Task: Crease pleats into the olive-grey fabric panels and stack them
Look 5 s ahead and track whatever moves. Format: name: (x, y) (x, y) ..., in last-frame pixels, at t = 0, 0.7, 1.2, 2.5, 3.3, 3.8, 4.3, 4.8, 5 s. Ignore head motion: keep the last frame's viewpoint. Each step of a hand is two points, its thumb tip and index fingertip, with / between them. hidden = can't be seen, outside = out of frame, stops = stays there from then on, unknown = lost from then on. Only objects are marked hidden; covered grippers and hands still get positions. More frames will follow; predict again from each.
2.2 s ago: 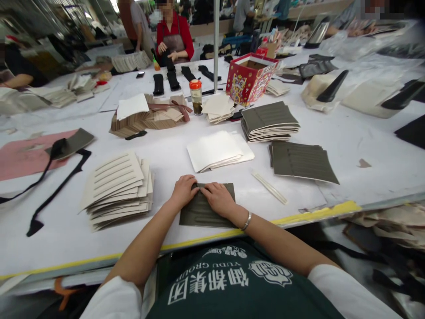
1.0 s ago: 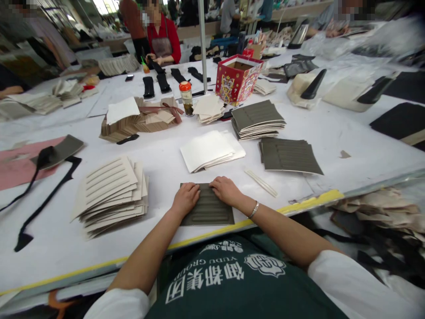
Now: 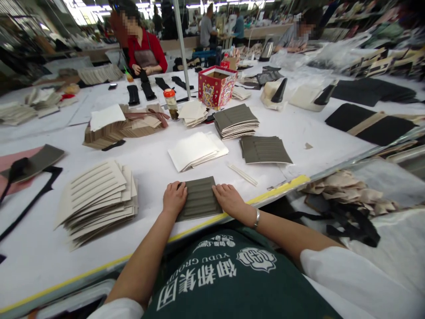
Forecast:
left hand: (185, 189)/(186, 184) (186, 194)/(184, 185) (188, 229)/(186, 214) (173, 205)/(171, 203) (178, 206)/(176, 207) (183, 204)/(178, 198) (180, 208)/(175, 196) (174, 214)/(170, 205) (176, 215)/(172, 207)
right hand: (220, 196)/(213, 188) (196, 196)/(198, 181) (203, 187)/(201, 178) (191, 209)/(183, 207) (192, 211)/(184, 210) (192, 212)/(184, 213) (193, 212)/(183, 213) (189, 211)/(180, 207) (187, 213)/(179, 207)

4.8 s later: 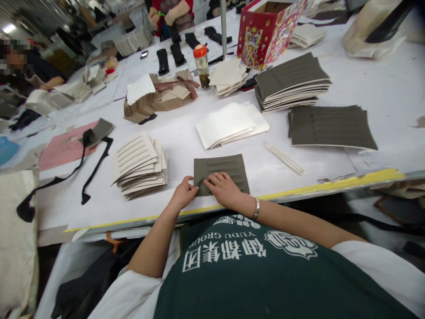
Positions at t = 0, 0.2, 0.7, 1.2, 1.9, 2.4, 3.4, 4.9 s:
olive-grey pleated panel: (221, 175) (220, 176) (222, 175) (221, 175) (212, 174) (208, 174) (213, 179) (215, 176)
flat cream creasing stick: (285, 159) (285, 159) (285, 159) (285, 159) (285, 159) (285, 159) (273, 165) (253, 152)
left hand: (198, 188)/(195, 179) (199, 190)/(197, 181) (203, 188)/(199, 175) (197, 189)/(192, 177) (184, 180)/(185, 172) (209, 199)/(200, 178) (236, 176)/(235, 163) (235, 167)/(231, 160)
right hand: (212, 188)/(204, 182) (211, 189)/(203, 182) (210, 190)/(203, 182) (206, 191)/(205, 177) (196, 205)/(192, 184) (218, 183)/(217, 167) (267, 165)/(263, 157) (256, 135)/(252, 148)

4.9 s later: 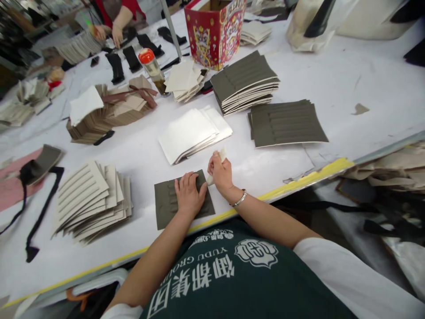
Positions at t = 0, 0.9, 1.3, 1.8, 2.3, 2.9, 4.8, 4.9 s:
olive-grey pleated panel: (183, 198) (183, 200) (182, 202) (179, 203) (179, 202) (182, 200) (169, 193) (169, 193)
flat cream creasing stick: (216, 167) (201, 173) (200, 173) (197, 196) (197, 206) (157, 190) (164, 171) (178, 178)
left hand: (203, 184)/(198, 176) (189, 208)/(181, 190) (189, 208)/(181, 190) (190, 208)/(181, 190) (192, 206)/(182, 189) (168, 209)/(165, 194) (187, 210)/(182, 194) (187, 210)/(182, 194)
right hand: (214, 150)/(214, 164) (192, 165)/(199, 179) (197, 155)/(200, 171) (192, 183)/(198, 196) (192, 192)/(199, 204) (160, 188)/(161, 191) (166, 173)/(170, 176) (177, 180)/(181, 185)

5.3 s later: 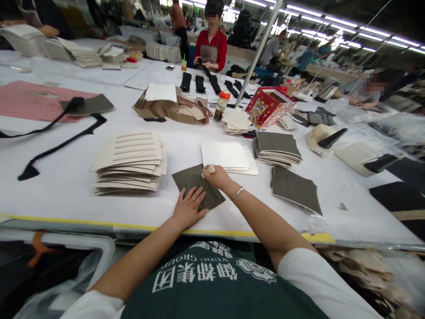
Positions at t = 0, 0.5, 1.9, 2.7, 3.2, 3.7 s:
flat cream creasing stick: (209, 170) (206, 173) (195, 177) (191, 183) (184, 184) (183, 184)
left hand: (207, 209)/(205, 192) (204, 212)/(199, 189) (203, 216)/(190, 186) (196, 216)/(185, 183) (189, 214)/(184, 182) (180, 202)/(180, 180)
right hand: (207, 173)/(206, 178) (206, 176)/(206, 183) (196, 180)/(195, 186) (190, 182)/(191, 189) (186, 186)/(188, 192) (185, 183)/(185, 188)

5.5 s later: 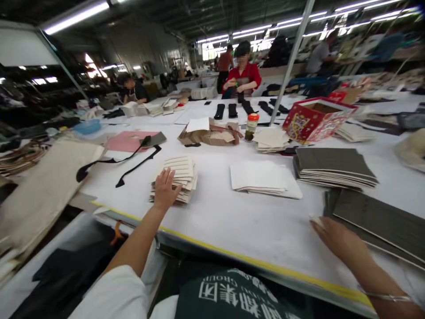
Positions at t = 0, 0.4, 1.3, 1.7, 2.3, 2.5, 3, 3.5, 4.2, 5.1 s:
flat cream creasing stick: (321, 225) (326, 230) (335, 233) stops
cream ribbed backing panel: (177, 170) (179, 168) (238, 220) (237, 221) (243, 221) (252, 229) hidden hidden hidden hidden
olive-grey sheet with white underside: (259, 175) (259, 175) (258, 173) (291, 156) (285, 196) (251, 173) (240, 213) stops
left hand: (180, 184)/(175, 171) (183, 175)/(179, 172) (237, 223)/(239, 212) (249, 189)/(247, 177) (241, 220)/(234, 198) (238, 207)/(248, 204) (230, 216)/(227, 208) stops
right hand: (314, 224)/(315, 223) (318, 227)/(321, 221) (241, 182)/(243, 184) (305, 149)/(298, 151) (305, 187)/(301, 184) (287, 191)/(287, 186) (265, 238)/(271, 247) (265, 243)/(274, 251) (268, 244)/(272, 252) (269, 246)/(272, 252)

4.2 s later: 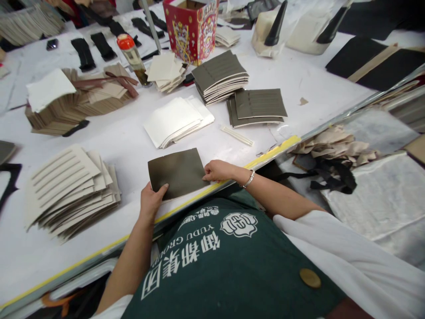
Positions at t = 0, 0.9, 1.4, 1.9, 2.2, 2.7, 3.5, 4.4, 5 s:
left hand: (168, 185)/(162, 180) (168, 185)/(163, 180) (167, 185)/(163, 180) (162, 195)/(160, 193) (161, 196)/(158, 196) (161, 197)/(159, 191) (206, 189)/(206, 188) (204, 182)/(206, 180) (203, 182)/(205, 179)
right hand: (205, 179)/(210, 182) (205, 180)/(209, 182) (205, 180)/(210, 182) (205, 183)/(210, 184) (205, 183)/(210, 185) (204, 183)/(209, 185) (199, 168)/(204, 169) (197, 158)/(198, 160) (194, 153)/(195, 155)

